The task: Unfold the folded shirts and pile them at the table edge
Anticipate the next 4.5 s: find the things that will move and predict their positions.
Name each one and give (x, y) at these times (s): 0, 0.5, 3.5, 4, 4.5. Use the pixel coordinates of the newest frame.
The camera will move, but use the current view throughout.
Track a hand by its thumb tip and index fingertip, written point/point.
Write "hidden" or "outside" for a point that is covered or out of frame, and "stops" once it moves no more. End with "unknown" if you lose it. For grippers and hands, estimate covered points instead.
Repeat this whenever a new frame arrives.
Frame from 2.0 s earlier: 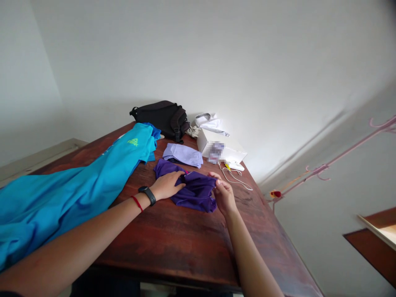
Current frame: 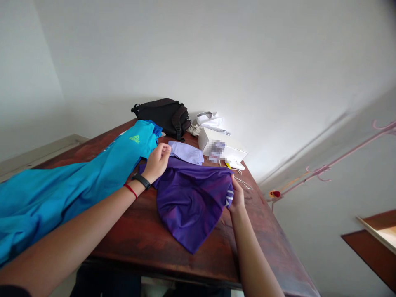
purple patterned sports shirt: (191, 200) (191, 183) (118, 149) (109, 167) (139, 194)
left hand: (170, 148)/(171, 150) (205, 208)/(199, 198) unknown
right hand: (229, 175)/(223, 176) (225, 176)/(221, 182) (205, 187)/(204, 186) (218, 176)/(217, 177) (218, 173)/(215, 176)

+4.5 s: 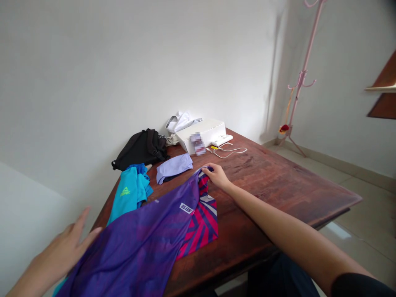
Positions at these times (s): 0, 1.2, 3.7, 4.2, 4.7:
purple patterned sports shirt: (145, 241) (153, 239) (139, 219) (138, 249) (143, 258)
right hand: (202, 168)/(203, 171) (207, 162)/(204, 162) (201, 188)/(194, 184) (202, 219)/(194, 201) (197, 200)/(191, 194)

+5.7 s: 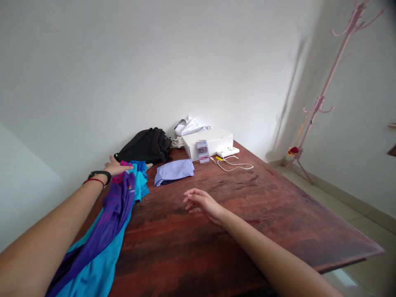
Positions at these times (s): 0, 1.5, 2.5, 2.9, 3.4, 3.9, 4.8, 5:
purple patterned sports shirt: (110, 219) (93, 231) stops
lavender shirt: (174, 171) (170, 164) (207, 209) (209, 216) (213, 225) (195, 237) (128, 243) (123, 241)
left hand: (134, 166)/(113, 154) (151, 141)/(157, 147) (241, 214)/(270, 248) unknown
right hand: (188, 195)/(186, 196) (181, 207)/(182, 209) unknown

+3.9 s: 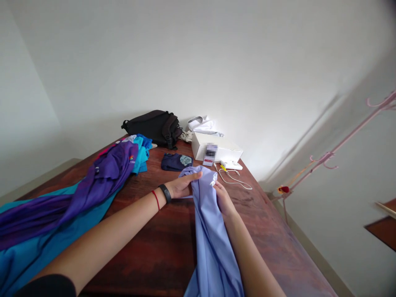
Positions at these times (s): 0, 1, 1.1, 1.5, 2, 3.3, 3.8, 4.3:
lavender shirt: (212, 231) (154, 212) (149, 207) (141, 207) (160, 244) (162, 210) (149, 215) (170, 231)
left hand: (202, 174)/(210, 181) (148, 130)/(160, 130) (145, 130)/(153, 130) (147, 124)/(148, 129) (200, 192)/(208, 177) unknown

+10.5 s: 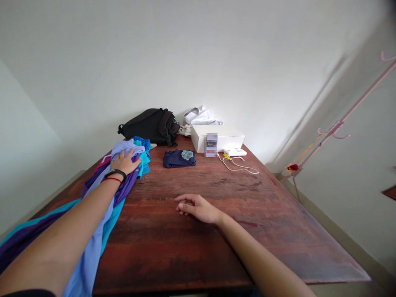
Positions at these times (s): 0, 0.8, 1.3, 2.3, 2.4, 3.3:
left hand: (141, 158)/(132, 149) (175, 178)/(176, 167) (173, 173)/(173, 168) (172, 170)/(173, 169) (172, 171)/(173, 169) (171, 171)/(167, 161)

